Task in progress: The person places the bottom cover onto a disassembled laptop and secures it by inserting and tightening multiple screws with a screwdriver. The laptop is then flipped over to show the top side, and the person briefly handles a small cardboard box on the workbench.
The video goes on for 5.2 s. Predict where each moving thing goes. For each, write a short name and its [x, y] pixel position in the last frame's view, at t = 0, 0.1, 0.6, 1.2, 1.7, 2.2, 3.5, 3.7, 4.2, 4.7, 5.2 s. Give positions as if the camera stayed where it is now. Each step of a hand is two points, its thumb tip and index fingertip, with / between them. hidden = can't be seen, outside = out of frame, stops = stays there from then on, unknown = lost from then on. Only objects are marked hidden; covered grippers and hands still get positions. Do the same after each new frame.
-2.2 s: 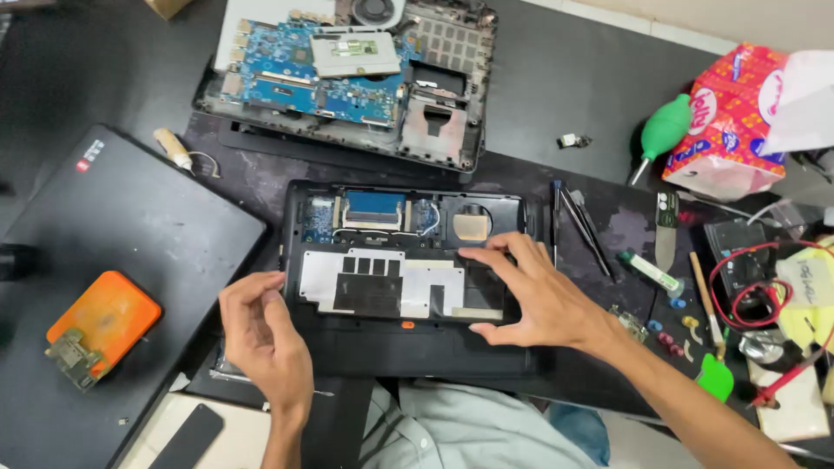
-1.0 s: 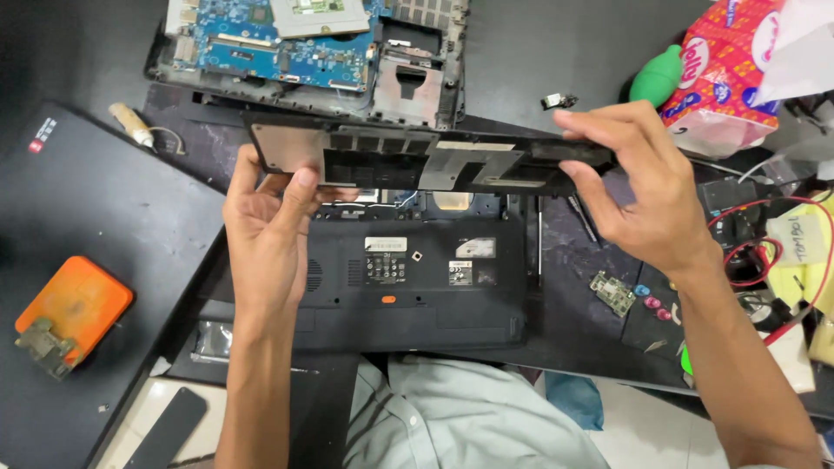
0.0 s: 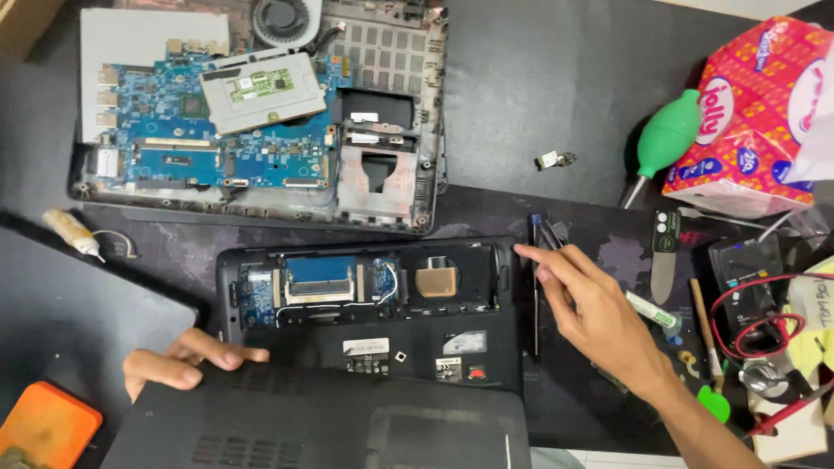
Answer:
black laptop bottom cover panel: [326, 423] [315, 426] [304, 447] outside [220, 401] [564, 308] [687, 305] [691, 301] [768, 269] [763, 259] [755, 264]
left hand: [175, 400]/[188, 376] [156, 403]/[171, 386] [182, 413]/[193, 408] outside/[137, 454] [104, 400]/[117, 390] outside/[84, 437] [351, 395]/[351, 391] [351, 391]/[352, 387] [472, 323]/[476, 320] [502, 238]/[515, 228] [486, 262]/[523, 244]
right hand: [542, 278]/[522, 246] [540, 279]/[519, 247] [499, 270]/[483, 249] [264, 251]/[211, 257] outside/[250, 339] [596, 442]/[552, 315] [739, 427]/[641, 307] [745, 421]/[643, 308] [818, 391]/[657, 293] [817, 372]/[654, 290] [811, 389]/[657, 292]

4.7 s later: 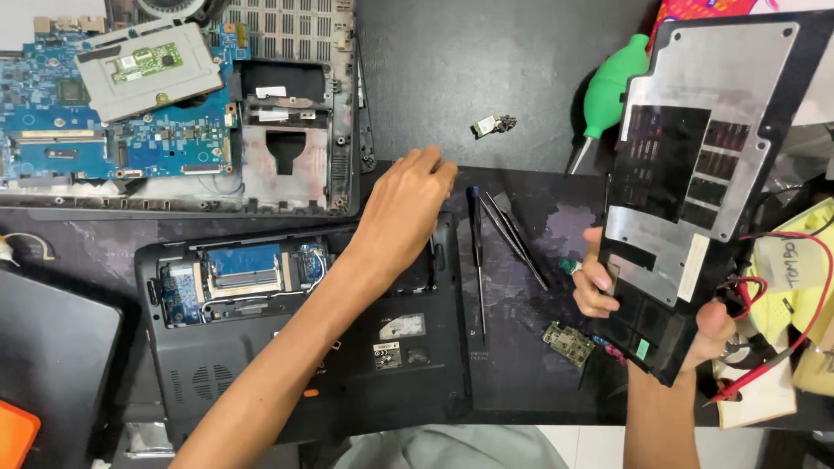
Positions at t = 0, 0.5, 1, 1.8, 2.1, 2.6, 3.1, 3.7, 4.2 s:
black laptop bottom cover panel: [691, 195] [676, 201] [450, 272] [487, 200] [387, 262] [357, 242] [304, 255] [305, 249] [302, 243]
left hand: [431, 193]/[442, 182] [392, 221]/[429, 199] [172, 333]/[189, 296] [259, 377]/[261, 359] [185, 367]/[177, 337] [215, 314]/[205, 295] [191, 327]/[159, 283] [204, 309]/[183, 270] [209, 305]/[188, 270]
right hand: [729, 312]/[590, 237] [716, 330]/[590, 239] [474, 380]/[492, 263] [496, 314]/[534, 223] [436, 317]/[441, 244] [414, 324]/[406, 230] [353, 318]/[341, 241] [342, 311]/[331, 241] [353, 302]/[347, 234]

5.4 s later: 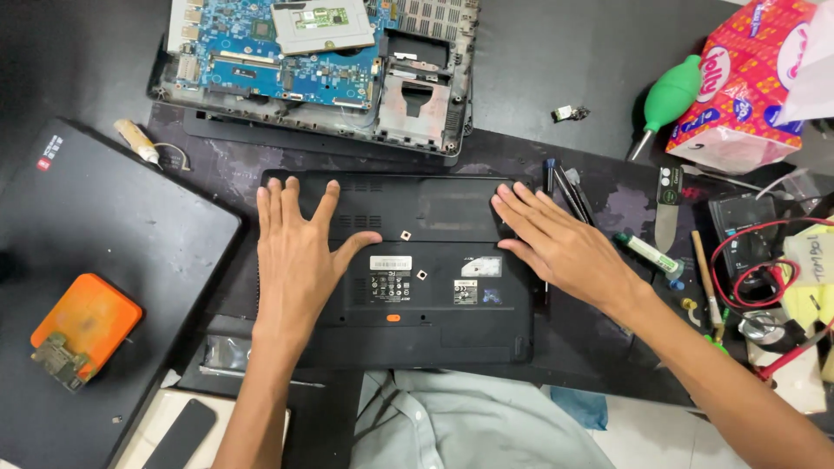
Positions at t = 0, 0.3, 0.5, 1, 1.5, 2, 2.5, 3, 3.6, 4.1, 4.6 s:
black screwdriver with blue cap: [549, 189] [549, 189] [549, 189] [549, 189] [537, 219] [678, 213] [669, 211] [615, 219] [522, 224] [379, 177] [194, 211]
tiny screw: hidden hidden hidden hidden hidden hidden hidden [481, 215] [395, 234] [266, 231] [166, 265]
left hand: [375, 233]/[327, 179] [396, 256]/[362, 185] [415, 250]/[403, 188] [405, 238]/[420, 194] [439, 219]/[433, 207] [494, 187]/[515, 172] [499, 168]/[513, 154] [468, 220]/[455, 217] [381, 230]/[368, 220] [279, 231]/[258, 196] [205, 227]/[212, 202]
right hand: [502, 251]/[496, 200] [498, 254]/[505, 198] [506, 242]/[507, 197] [496, 278]/[501, 203] [531, 219]/[550, 184] [673, 215]/[686, 192] [690, 201]/[690, 196] [661, 232]/[689, 212] [559, 234]/[587, 211] [392, 181]/[422, 116] [225, 215]/[199, 174]

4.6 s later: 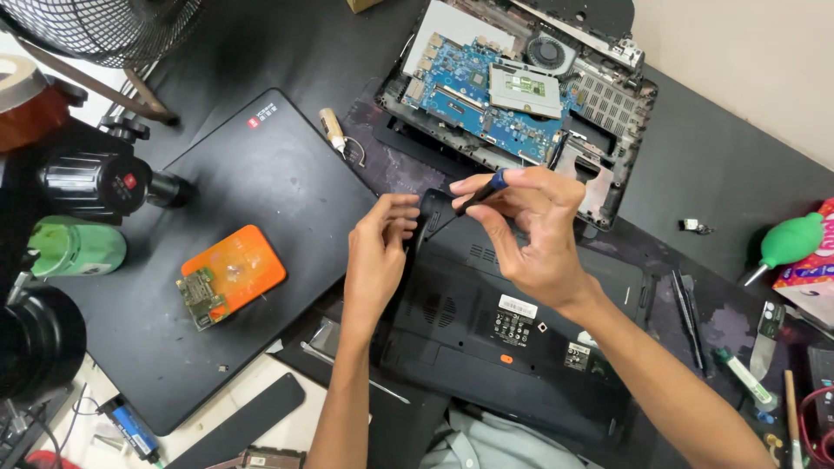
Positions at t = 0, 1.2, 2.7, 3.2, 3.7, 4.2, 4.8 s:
black screwdriver with blue cap: [469, 203] [454, 142] [440, 140] [437, 164] [619, 210] [623, 236] [758, 253]
tiny screw: hidden hidden hidden hidden [478, 229] [503, 241] hidden
left hand: [398, 216]/[412, 198] [402, 214]/[415, 196] [482, 313]/[497, 300] [487, 310]/[489, 305] [472, 229]/[468, 217] [492, 244]/[491, 231] [582, 359]/[588, 309]
right hand: [476, 214]/[516, 179] [458, 130]/[478, 101] [446, 127]/[455, 97] [440, 158]/[453, 129] [672, 205]/[742, 199] [655, 230]/[740, 234] [778, 251]/outside

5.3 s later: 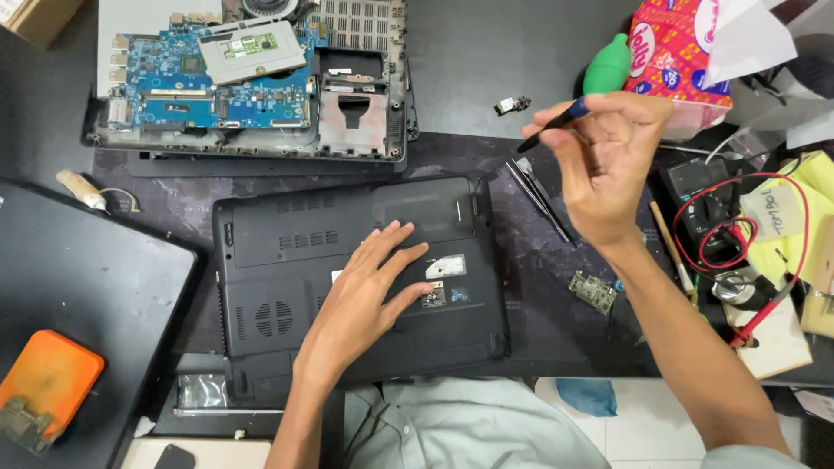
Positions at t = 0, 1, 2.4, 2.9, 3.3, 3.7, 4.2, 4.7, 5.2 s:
black screwdriver with blue cap: [537, 138] [514, 148] [513, 155] [507, 153] [509, 161] [510, 147] [604, 135] [594, 134] [597, 138]
left hand: [428, 287]/[421, 244] [469, 152]/[474, 152] [443, 209]/[442, 203] [443, 211]/[443, 207] [444, 210]/[443, 205] [443, 207]/[443, 203] [441, 197]/[442, 192] [449, 159]/[468, 143] [479, 184]/[462, 159]
right hand: [550, 133]/[597, 112] [522, 142]/[562, 110] [523, 142]/[561, 114] [528, 144]/[553, 129] [520, 149]/[557, 132] [515, 151]/[558, 114] [631, 124]/[696, 105] [622, 128]/[681, 106] [634, 128]/[696, 108]

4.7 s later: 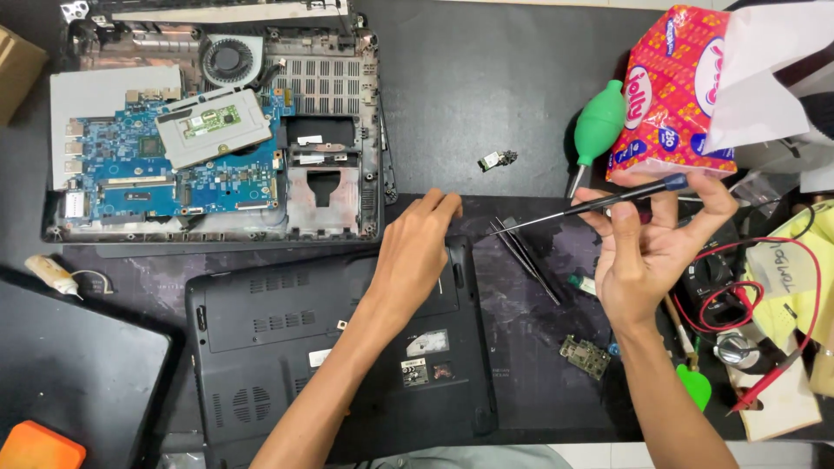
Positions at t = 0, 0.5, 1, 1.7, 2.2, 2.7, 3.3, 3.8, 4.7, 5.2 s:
black screwdriver with blue cap: [589, 206] [593, 209] [596, 230] [550, 248] [501, 254] [477, 251] [484, 254] [492, 245] [481, 253] [493, 250]
left hand: [433, 228]/[453, 212] [467, 254]/[447, 227] [475, 275]/[449, 222] [455, 250]/[454, 230] [457, 250]/[463, 237] [465, 262]/[464, 245] [463, 261]/[462, 244] stops
right hand: [619, 203]/[687, 181] [633, 203]/[704, 181] [635, 232]/[715, 222] [575, 248]/[642, 244] [509, 261]/[551, 243] [489, 248]/[521, 235] [477, 251]/[513, 235] [484, 249]/[518, 232] [470, 254]/[515, 241] [485, 256]/[526, 238]

